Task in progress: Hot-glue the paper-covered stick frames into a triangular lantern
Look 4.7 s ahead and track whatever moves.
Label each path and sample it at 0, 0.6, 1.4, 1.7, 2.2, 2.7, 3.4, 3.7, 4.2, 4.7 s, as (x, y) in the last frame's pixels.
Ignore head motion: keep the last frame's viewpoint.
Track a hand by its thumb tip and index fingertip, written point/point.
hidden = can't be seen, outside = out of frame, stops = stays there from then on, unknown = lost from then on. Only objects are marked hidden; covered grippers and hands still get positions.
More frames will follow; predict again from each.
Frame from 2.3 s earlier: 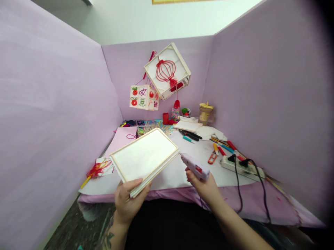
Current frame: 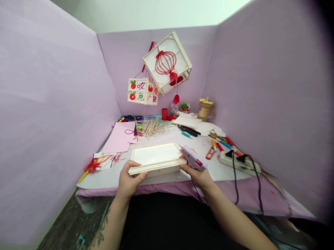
paper-covered stick frame lantern: (157, 160) (157, 160) (158, 159) (158, 160) (158, 160) (157, 159) (158, 158) (144, 151) (136, 150) (138, 151)
lilac hot glue gun: (194, 158) (194, 158) (195, 160) (194, 160) (194, 160) (194, 158) (196, 158) (204, 171) (192, 160) (191, 158)
left hand: (146, 172)/(138, 168) (146, 172)/(139, 169) (139, 173)/(136, 167) (139, 172)/(136, 167) (139, 171)/(136, 167) (141, 173)/(138, 165) (144, 170)/(141, 165) (138, 169)/(132, 166) (140, 177)/(135, 175) (141, 178)/(138, 177)
right hand: (181, 165)/(181, 152) (181, 165)/(181, 156) (181, 165)/(182, 157) (181, 165)/(182, 156) (181, 165)/(182, 156) (181, 164)/(182, 156) (184, 165)/(187, 148) (192, 172)/(191, 159) (181, 164)/(182, 163) (180, 161)/(182, 162)

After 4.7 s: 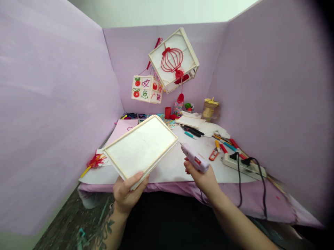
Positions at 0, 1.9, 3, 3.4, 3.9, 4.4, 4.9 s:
paper-covered stick frame lantern: (141, 149) (150, 154) (146, 152) stops
left hand: (144, 176)/(141, 175) (150, 181)/(146, 179) (148, 178)/(146, 177) stops

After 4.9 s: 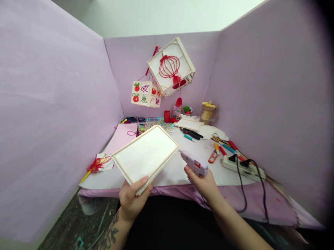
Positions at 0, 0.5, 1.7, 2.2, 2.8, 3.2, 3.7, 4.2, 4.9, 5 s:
lilac hot glue gun: (195, 163) (192, 165) (193, 163) (186, 172) (181, 173) (181, 171) (181, 171) (180, 171) (177, 175) (177, 175)
left hand: (148, 182)/(146, 180) (148, 182)/(146, 180) (149, 181)/(146, 179) (148, 181)/(146, 179) (147, 174)/(143, 171) stops
right hand: (185, 166)/(186, 169) (183, 168)/(183, 167) (183, 166)/(185, 171) (177, 176)/(178, 176) (172, 178)/(175, 178) (172, 176)/(175, 177) (172, 176)/(175, 177) (171, 177)/(173, 178) (168, 181)/(169, 177) (168, 181)/(169, 177)

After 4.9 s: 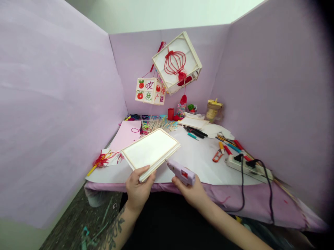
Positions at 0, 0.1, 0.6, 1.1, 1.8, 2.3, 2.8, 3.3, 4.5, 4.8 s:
lilac hot glue gun: (181, 172) (181, 172) (177, 177) (188, 169) (184, 170) (176, 179) (189, 166) (185, 170) (178, 177) (182, 171)
left hand: (152, 171)/(148, 167) (152, 171)/(148, 167) (153, 171)/(148, 167) (152, 171)/(148, 168) (153, 172)/(149, 168) (153, 172)/(150, 168) (154, 173)/(150, 169) (154, 172)/(149, 168) (156, 174)/(153, 169) (155, 175)/(154, 171)
right hand: (172, 177)/(172, 174) (171, 177)/(172, 174) (168, 183)/(171, 183) (177, 172)/(179, 177) (173, 174)/(174, 177) (168, 185)/(169, 184) (179, 170)/(182, 177) (174, 175)/(178, 180) (170, 182)/(174, 184) (183, 173)/(179, 169)

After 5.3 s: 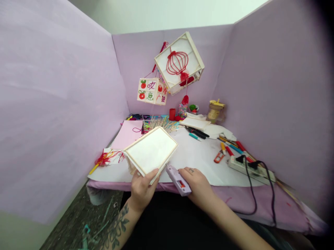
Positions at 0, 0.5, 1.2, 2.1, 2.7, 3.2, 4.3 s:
lilac hot glue gun: (178, 180) (185, 173) (184, 173) (183, 175) (182, 176) (185, 173) (192, 167)
right hand: (183, 181)/(178, 178) (185, 176)/(181, 174) (183, 176)/(180, 174) (181, 178)/(181, 179) (181, 178)/(181, 180) (180, 175)/(182, 177) (188, 167)/(189, 169)

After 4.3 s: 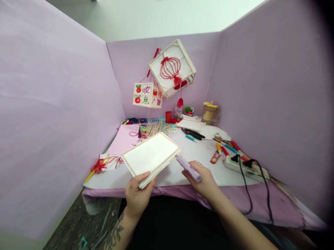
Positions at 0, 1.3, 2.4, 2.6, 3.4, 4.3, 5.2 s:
paper-covered stick frame lantern: (151, 157) (158, 162) (164, 159) (166, 168) (167, 168) (166, 167) (168, 165)
lilac hot glue gun: (189, 169) (196, 156) (209, 154) (208, 154) (205, 156) (209, 158) (208, 151)
left hand: (152, 178)/(148, 174) (143, 181)/(136, 169) (147, 162)/(145, 155) (148, 161)/(146, 155) (156, 158)/(157, 154) (150, 162)/(146, 152) (145, 158)/(140, 153)
right hand: (185, 170)/(186, 171) (188, 155)/(186, 152) (200, 152)/(195, 147) (198, 152)/(194, 148) (195, 156)/(193, 151) (199, 158)/(196, 152) (199, 153)/(194, 152)

